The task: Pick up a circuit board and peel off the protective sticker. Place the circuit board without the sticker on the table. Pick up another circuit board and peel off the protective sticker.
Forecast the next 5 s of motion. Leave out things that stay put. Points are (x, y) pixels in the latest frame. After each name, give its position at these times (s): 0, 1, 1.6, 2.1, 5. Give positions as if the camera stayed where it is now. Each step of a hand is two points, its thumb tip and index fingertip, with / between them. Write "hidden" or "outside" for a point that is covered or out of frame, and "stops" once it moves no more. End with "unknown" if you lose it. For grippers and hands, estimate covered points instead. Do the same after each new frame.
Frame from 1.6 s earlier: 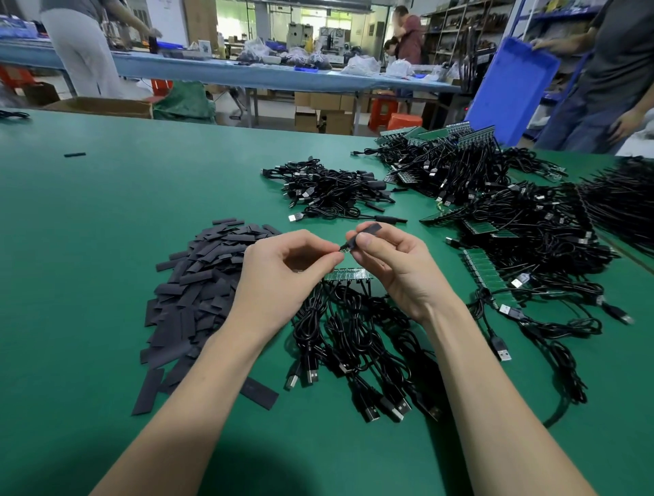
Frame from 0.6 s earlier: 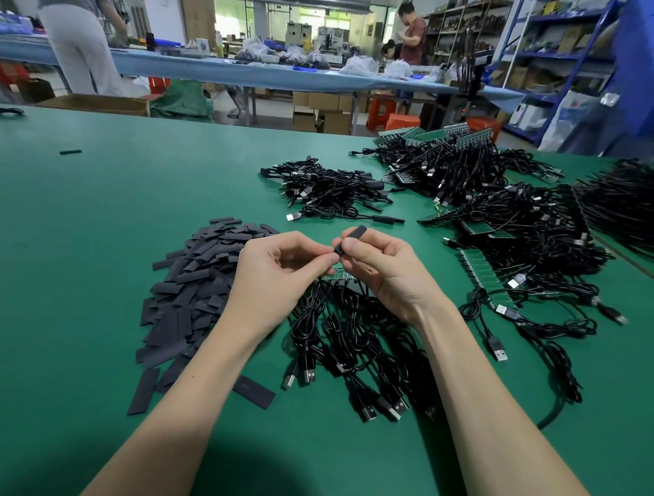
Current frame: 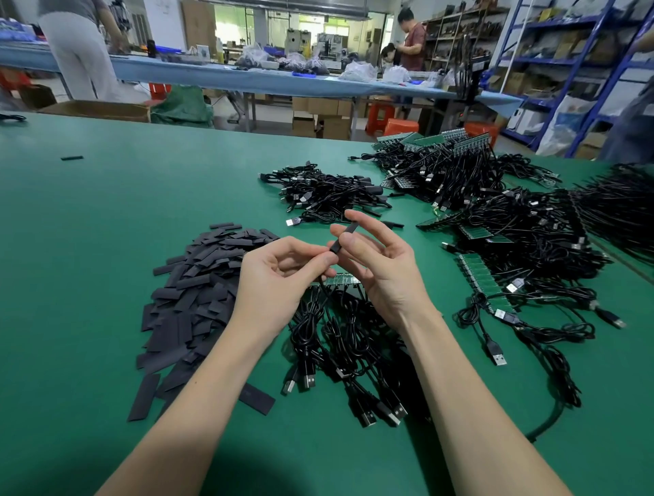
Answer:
black USB cable with small circuit board: (331, 255) (337, 251) (408, 259) (359, 203) hidden
flat black sleeve: (344, 237) (345, 237) (386, 196) hidden hidden
left hand: (334, 259)/(329, 255) (338, 257)/(333, 251) (386, 188)/(390, 195) (339, 208)/(339, 213) (357, 258)/(357, 250)
right hand: (343, 239)/(344, 213) (349, 231)/(350, 211) (418, 215)/(395, 235) (383, 249)/(378, 260) (282, 204)/(285, 221)

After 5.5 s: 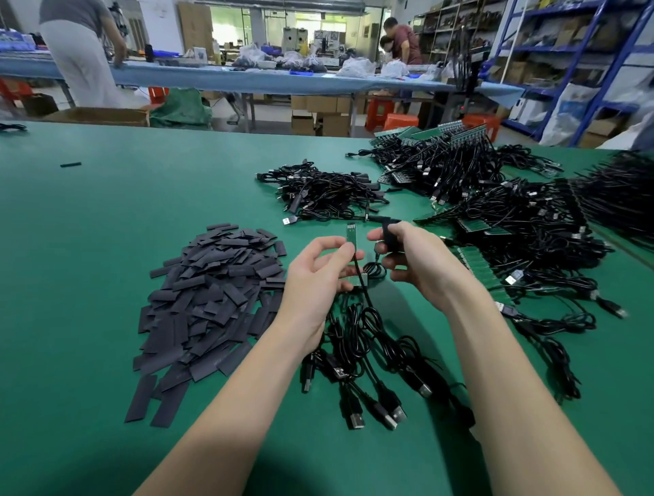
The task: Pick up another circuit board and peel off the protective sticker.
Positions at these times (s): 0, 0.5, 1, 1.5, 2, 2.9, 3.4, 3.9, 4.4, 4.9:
black USB cable with small circuit board: (370, 312) (355, 300) (359, 294) (355, 310) (352, 311) (352, 311) (359, 305) (365, 307) stops
flat black sleeve: (390, 235) (370, 250) (389, 212) (382, 222) (381, 228) (376, 241) (394, 234) (403, 238) stops
left hand: (350, 245)/(350, 243) (352, 250)/(353, 247) (366, 246)/(363, 248) (352, 251)/(350, 257) (353, 251)/(351, 256) (353, 255)/(354, 262) (373, 251)/(373, 247) (378, 255)/(379, 251) (377, 263)/(382, 258) (379, 264)/(378, 260)
right hand: (390, 233)/(368, 240) (358, 247)/(346, 259) (390, 211)/(386, 207) (381, 226)/(377, 220) (379, 233)/(376, 231) (373, 243)/(367, 241) (390, 237)/(387, 231) (402, 240)/(398, 234) (396, 240)/(387, 232) (401, 247)/(391, 234)

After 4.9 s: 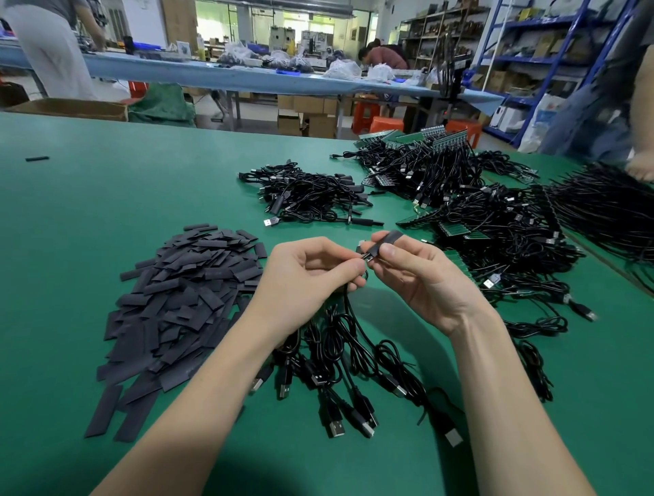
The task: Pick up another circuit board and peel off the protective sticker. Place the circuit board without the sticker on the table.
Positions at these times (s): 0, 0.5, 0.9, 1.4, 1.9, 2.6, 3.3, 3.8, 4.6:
circuit board strip with black USB cables: (323, 344) (323, 344) (323, 344) (323, 344) (323, 344) (323, 344) (301, 335) (318, 347) (319, 309)
black USB cable with small circuit board: (344, 315) (346, 315) (345, 313) (341, 309) (341, 310) (358, 234) (318, 200) hidden hidden
flat black sleeve: (382, 243) (379, 244) (374, 244) (354, 236) (350, 237) (374, 198) hidden hidden hidden
left hand: (359, 268)/(358, 264) (363, 266)/(358, 258) (357, 265)/(356, 261) (346, 258)/(340, 255) (342, 258)/(334, 254) (330, 256)/(334, 266) (301, 259)/(308, 261) (341, 277)/(330, 270) (294, 252)/(300, 252)
right hand: (381, 251)/(372, 238) (377, 249)/(366, 241) (371, 253)/(360, 243) (351, 232)/(356, 205) (348, 236)/(350, 216) (361, 207)/(357, 209) (323, 241)/(326, 253) (350, 265)/(341, 267) (351, 240)/(354, 244)

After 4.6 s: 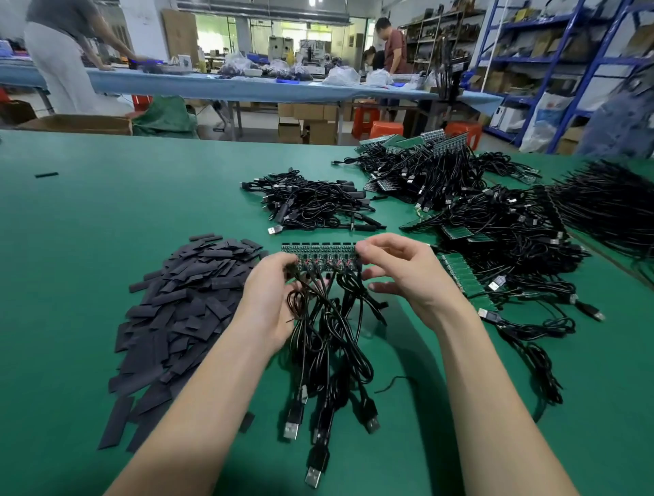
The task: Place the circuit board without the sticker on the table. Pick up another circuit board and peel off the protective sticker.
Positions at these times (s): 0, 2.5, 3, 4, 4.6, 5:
circuit board strip with black USB cables: (325, 317) (317, 381) stops
flat black sleeve: hidden (246, 284) (280, 224) (360, 227) (375, 227) (379, 231)
right hand: (354, 247)/(357, 251) (254, 281)/(244, 283) (267, 217)/(279, 220) (354, 239)/(350, 224) (373, 233)/(369, 220) (377, 236)/(370, 227)

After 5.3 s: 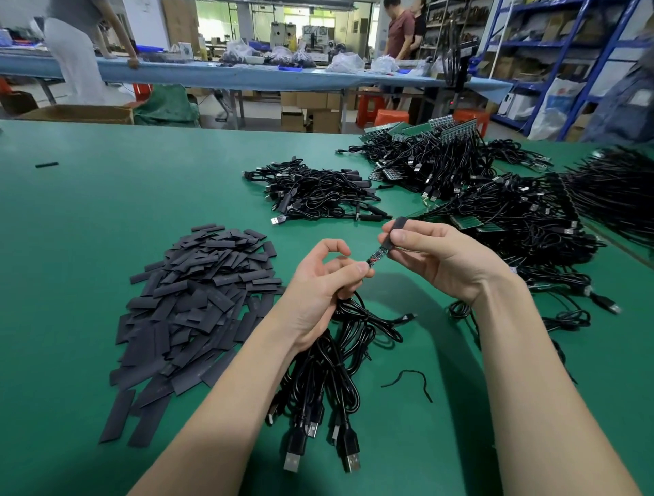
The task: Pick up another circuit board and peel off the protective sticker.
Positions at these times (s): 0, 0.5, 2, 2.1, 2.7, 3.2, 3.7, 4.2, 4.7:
flat black sleeve: (393, 234) (379, 244) (377, 239) (374, 242) (360, 232) stops
left hand: (364, 269)/(348, 251) (366, 268)/(345, 253) (366, 261)/(359, 256) (364, 261)/(358, 257) (357, 256)/(351, 251) (354, 254)/(347, 250) stops
right hand: (393, 238)/(383, 229) (377, 251)/(371, 237) (375, 242)/(368, 233) (370, 246)/(363, 237) (358, 234)/(359, 212) (351, 236)/(362, 207) (354, 234)/(356, 212) (361, 226)/(361, 213) (359, 227)/(363, 204)

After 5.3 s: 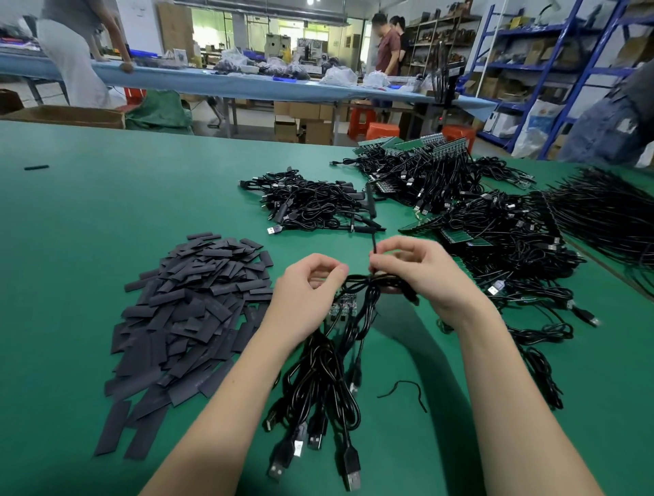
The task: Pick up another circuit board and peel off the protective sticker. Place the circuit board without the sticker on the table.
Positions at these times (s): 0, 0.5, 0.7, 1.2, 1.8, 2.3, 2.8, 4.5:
circuit board strip with black USB cables: (319, 373) (316, 369) (312, 355) (303, 356) (314, 354) (313, 356) (307, 362) (329, 405)
black USB cable with small circuit board: (376, 281) (382, 323) (378, 355) (371, 252) (336, 209) hidden hidden hidden
flat black sleeve: (371, 202) (364, 239) (351, 270) (430, 187) hidden hidden hidden hidden
black USB cable with small circuit board: hidden hidden hidden hidden (346, 343) (347, 346) (352, 309) hidden
left hand: (345, 265)/(346, 271) (338, 261)/(336, 289) (338, 253)/(331, 283) (326, 253)/(316, 287) (331, 267)/(321, 271) (336, 294)/(326, 275) (338, 303)/(333, 274) unknown
right hand: (368, 264)/(371, 261) (378, 304)/(377, 296) (374, 321)/(375, 315) (396, 228)/(399, 226) (335, 271)/(334, 276) (339, 297)/(337, 287) (360, 266)/(359, 259) (250, 269)/(246, 260)

